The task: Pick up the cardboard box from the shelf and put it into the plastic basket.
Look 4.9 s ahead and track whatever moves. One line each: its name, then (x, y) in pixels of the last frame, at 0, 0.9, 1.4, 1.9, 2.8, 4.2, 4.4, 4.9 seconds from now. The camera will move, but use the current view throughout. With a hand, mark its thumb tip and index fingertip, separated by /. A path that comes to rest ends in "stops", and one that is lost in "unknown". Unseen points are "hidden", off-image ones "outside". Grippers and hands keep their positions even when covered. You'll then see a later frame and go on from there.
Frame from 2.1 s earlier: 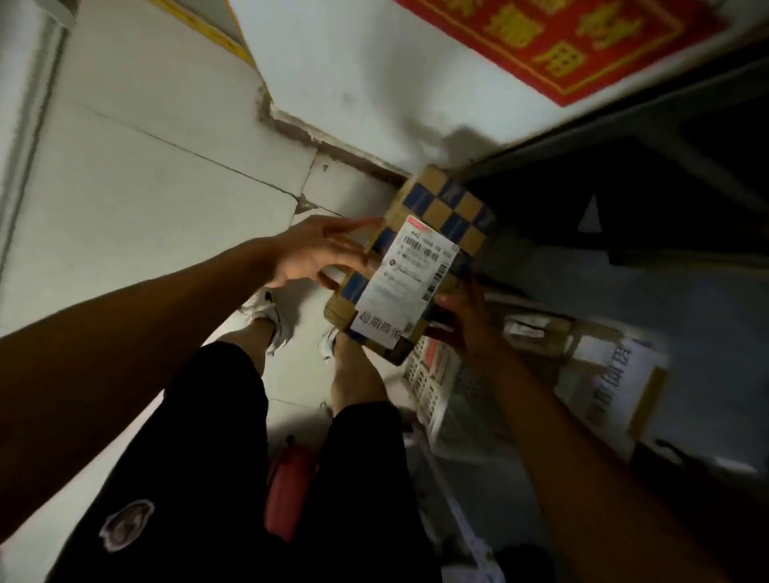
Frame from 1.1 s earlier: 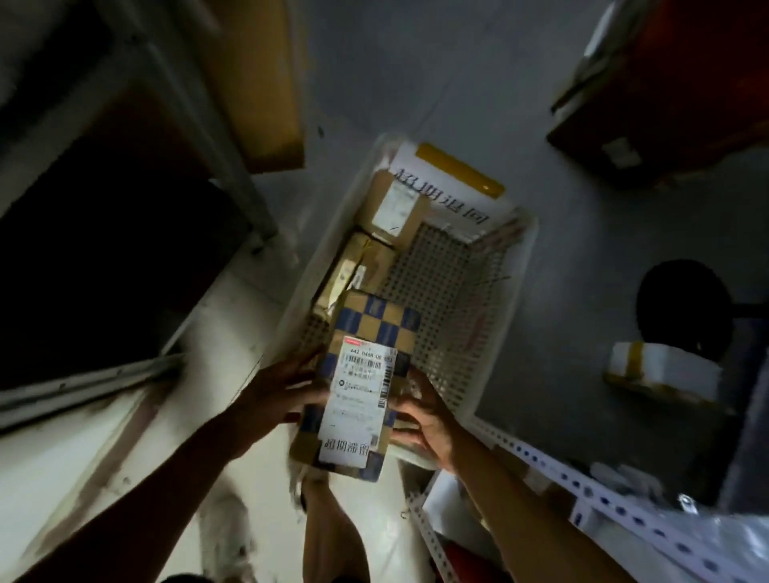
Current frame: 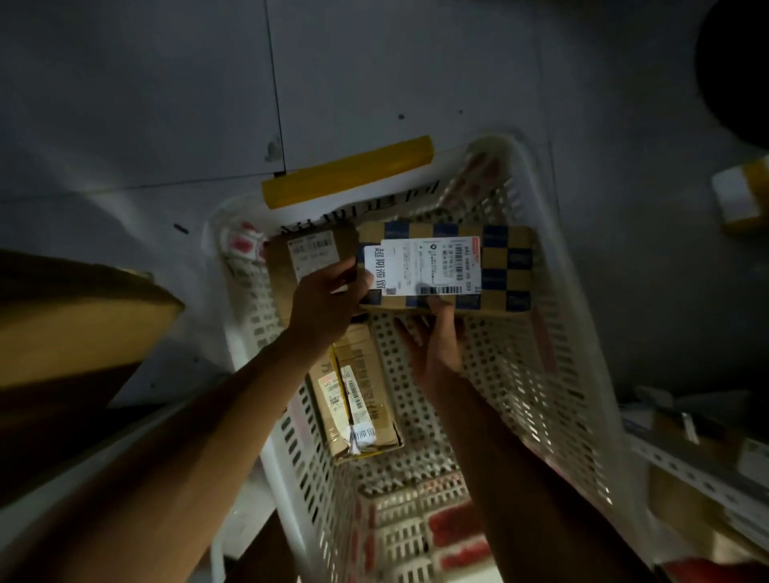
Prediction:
blue checkered cardboard box: (445, 267) (474, 408) (487, 438) (465, 380) (436, 330) stops
left hand: (372, 273)/(353, 260) (418, 444)/(393, 388) (465, 498)/(441, 418) (428, 431)/(415, 361) (405, 384)/(406, 353) outside outside outside
right hand: (421, 295)/(432, 292) (460, 439)/(471, 428) (475, 459)/(496, 453) (439, 364)/(474, 392) (424, 354)/(434, 350) outside outside outside

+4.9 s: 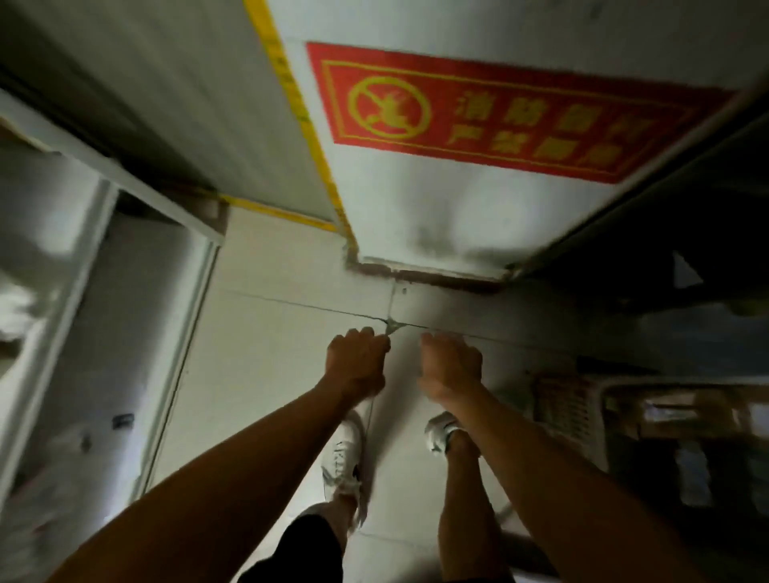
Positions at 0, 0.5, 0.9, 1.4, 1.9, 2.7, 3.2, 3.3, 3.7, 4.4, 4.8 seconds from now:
worn flat cardboard box with yellow tape: hidden outside outside outside outside outside (59, 547) (82, 521) (172, 420) (301, 362) (395, 346)
left hand: (372, 362)/(387, 338) (128, 437)/(138, 405) (5, 578)/outside outside outside outside outside outside (82, 486)/(100, 468) (241, 374)/(241, 363) (355, 344)/(354, 327)
right hand: (422, 366)/(423, 342) (188, 378)/(177, 367) (70, 492)/(56, 491) outside outside outside outside/(12, 544) (17, 557)/(41, 510) (145, 433)/(157, 399) (294, 377)/(312, 349) (404, 366)/(419, 340)

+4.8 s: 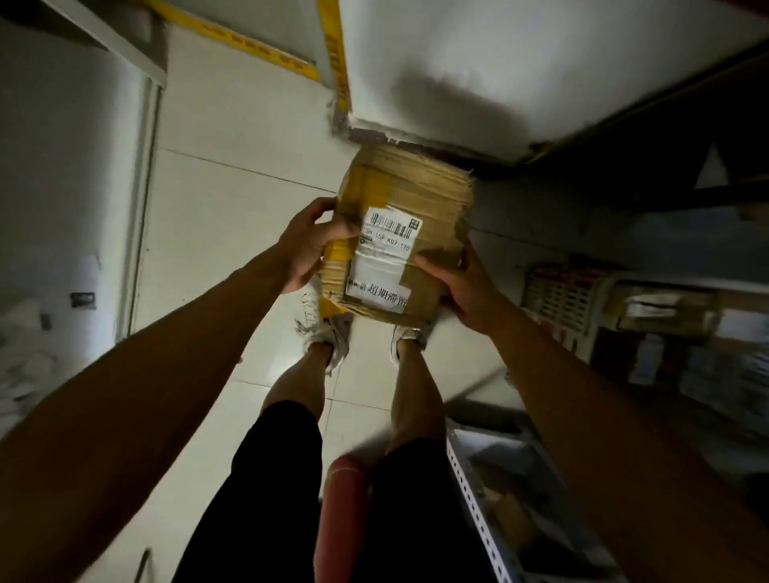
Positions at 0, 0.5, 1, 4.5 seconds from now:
worn flat cardboard box with yellow tape: (395, 236) (559, 272) (673, 332) (690, 378)
left hand: (357, 232)/(352, 210) (552, 252)/(543, 229) (725, 315)/(699, 291) (715, 368)/(703, 369)
right hand: (412, 261)/(427, 231) (572, 310)/(588, 287) (706, 363)/(675, 346) (653, 367)/(636, 367)

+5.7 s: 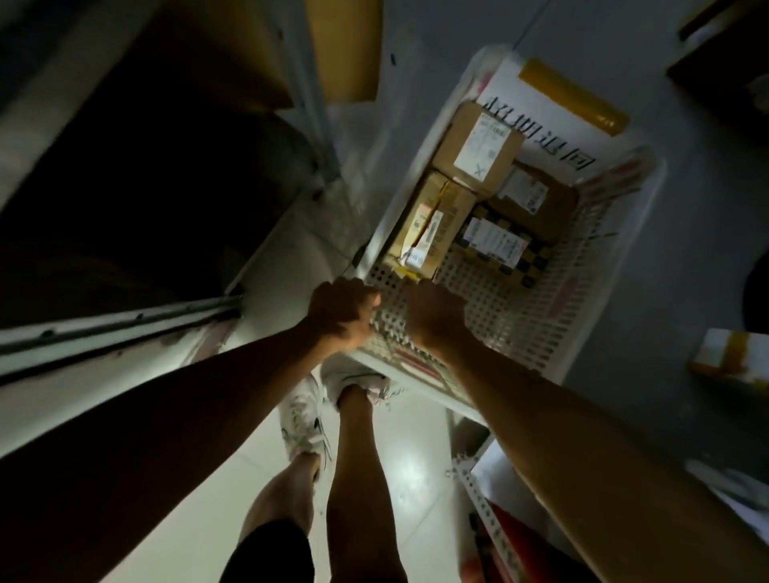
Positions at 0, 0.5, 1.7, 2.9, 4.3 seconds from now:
left hand: (368, 311)/(377, 299) (268, 414)/(268, 380) outside outside outside
right hand: (418, 305)/(412, 291) (330, 401)/(322, 370) outside outside outside

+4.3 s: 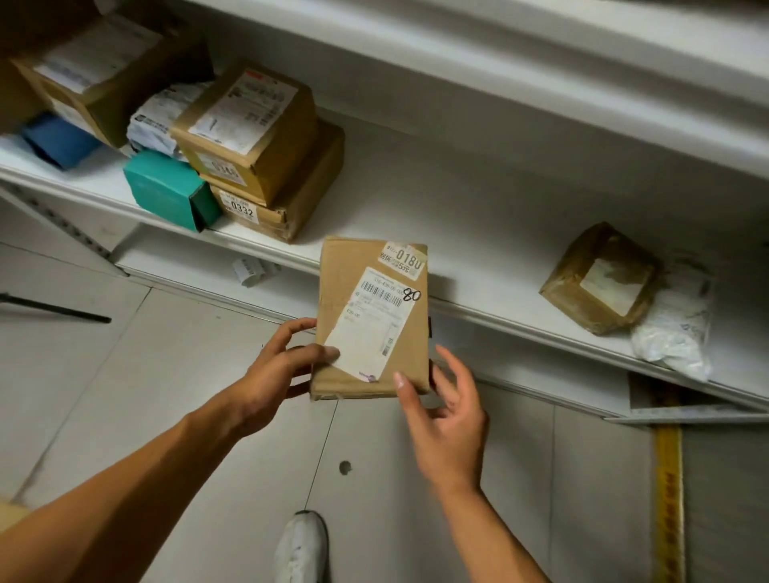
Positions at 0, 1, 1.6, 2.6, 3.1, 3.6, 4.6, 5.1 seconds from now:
cardboard box labeled 0180: (373, 317) (427, 473) (348, 473) (454, 245) (457, 219) stops
yellow-taped cardboard box labeled 0346: (245, 129) (245, 129) (245, 129) (245, 129) (248, 124) (276, 184) (340, 367) (315, 397)
left hand: (336, 360)/(326, 325) (355, 406)/(363, 421) (313, 479)/(307, 448) (277, 267)/(260, 246) (278, 176)/(170, 118) (297, 253)/(212, 193) (301, 388)/(303, 371) (279, 420)/(337, 431)
right hand: (397, 378)/(432, 348) (460, 457)/(417, 491) (312, 546)/(388, 445) (487, 288)/(473, 302) (365, 320)/(362, 320) (347, 337)/(343, 335) (371, 404)/(377, 371) (364, 403)/(366, 375)

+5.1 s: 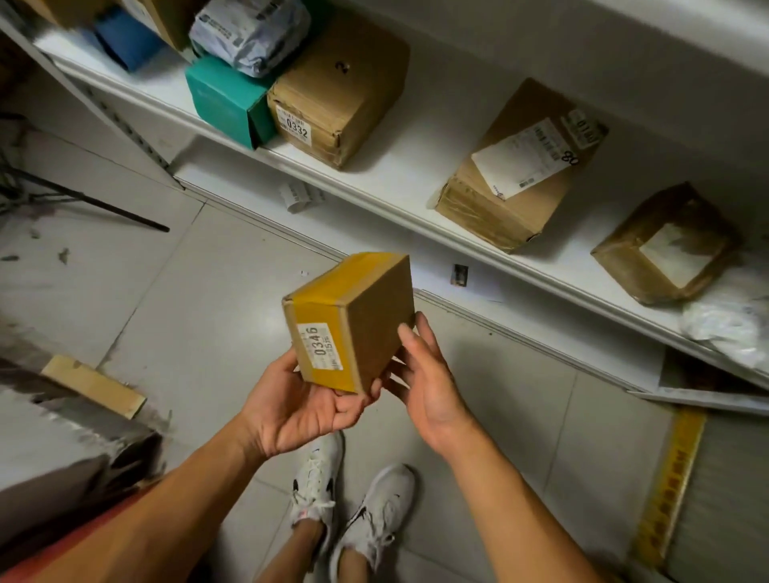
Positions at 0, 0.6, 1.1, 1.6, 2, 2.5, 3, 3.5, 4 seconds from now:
yellow-taped cardboard box labeled 0346: (351, 321) (409, 294) (442, 220) (542, 141) stops
cardboard box labeled 0332: (339, 89) (339, 89) (339, 89) (339, 89) (339, 69) (337, 97) (349, 211) (365, 351) (390, 389)
left hand: (318, 336)/(367, 354) (421, 354)/(379, 306) (356, 228)/(369, 220) (352, 196)/(307, 165) (353, 144)/(292, 87) (354, 177)/(299, 127) (311, 268)/(339, 281) (311, 349)/(324, 349) (348, 371)/(360, 373)
right hand: (396, 332)/(400, 308) (423, 320)/(402, 322) (449, 263)/(456, 246) (463, 278)/(484, 275) (381, 369)/(389, 355) (378, 353)/(384, 340) (399, 305)/(393, 309) (389, 339)/(384, 348) (410, 397)/(387, 431)

